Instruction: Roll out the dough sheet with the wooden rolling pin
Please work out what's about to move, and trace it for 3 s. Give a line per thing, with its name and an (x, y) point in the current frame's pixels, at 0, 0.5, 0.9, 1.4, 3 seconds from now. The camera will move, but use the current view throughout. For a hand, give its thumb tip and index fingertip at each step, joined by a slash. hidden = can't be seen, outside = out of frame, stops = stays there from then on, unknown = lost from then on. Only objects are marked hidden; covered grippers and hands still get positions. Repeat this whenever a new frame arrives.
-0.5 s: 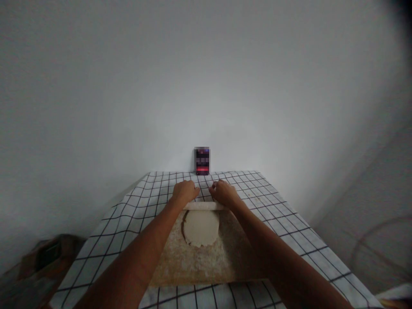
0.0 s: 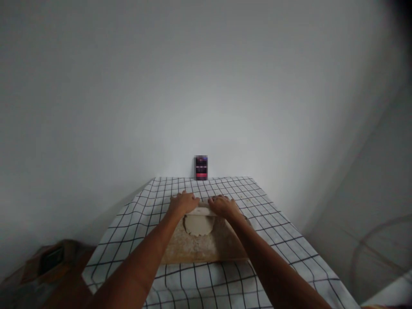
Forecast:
wooden rolling pin: (203, 211) (203, 220) (202, 232) (204, 223) (202, 207)
left hand: (196, 198)/(194, 199) (196, 211)/(196, 210) (194, 229)/(196, 217) (197, 215)/(197, 212) (196, 191)/(194, 195)
right hand: (211, 202)/(212, 205) (212, 217)/(210, 217) (209, 233)/(209, 225) (212, 216)/(211, 215) (212, 194)/(213, 199)

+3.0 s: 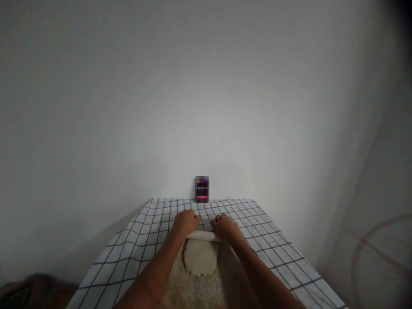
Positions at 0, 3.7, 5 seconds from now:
wooden rolling pin: (203, 235) (207, 254) (203, 236)
left hand: (197, 216)/(194, 221) (203, 254)/(203, 241) (206, 220)/(200, 231)
right hand: (214, 220)/(215, 225) (212, 254)/(213, 251) (213, 217)/(215, 223)

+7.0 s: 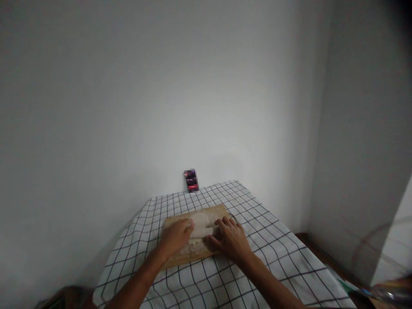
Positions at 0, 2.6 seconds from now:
left hand: (191, 224)/(194, 222) (184, 229)/(189, 221)

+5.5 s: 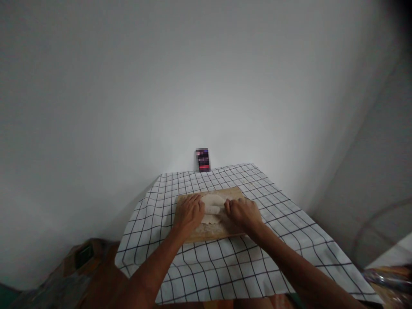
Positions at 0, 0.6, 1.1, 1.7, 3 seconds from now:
wooden rolling pin: (214, 209) (214, 196) (215, 197) (214, 210) (214, 205)
left hand: (200, 204)/(203, 199) (202, 187)/(205, 189) (206, 186)/(206, 188) (203, 207)/(205, 198) (205, 193)/(204, 185)
right hand: (224, 204)/(232, 208) (224, 185)/(227, 192) (226, 190)/(227, 189) (225, 198)/(222, 197) (220, 189)/(217, 187)

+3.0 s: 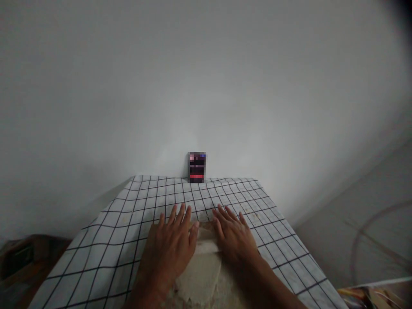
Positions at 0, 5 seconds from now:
wooden rolling pin: (205, 247) (245, 225)
left hand: (194, 227)/(194, 210) (190, 268)/(200, 255)
right hand: (216, 220)/(211, 211) (228, 243)/(232, 254)

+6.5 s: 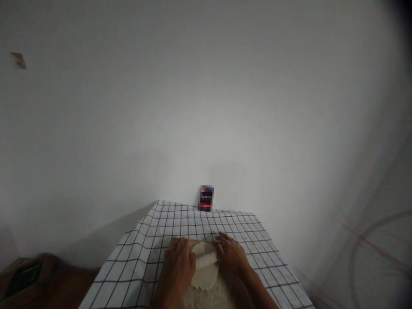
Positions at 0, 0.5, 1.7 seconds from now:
wooden rolling pin: (205, 260) (209, 265) (209, 275)
left hand: (188, 251)/(192, 250) (193, 254)/(197, 247) (195, 271)/(199, 257)
right hand: (219, 243)/(215, 239) (228, 259)/(222, 250) (227, 265)/(219, 254)

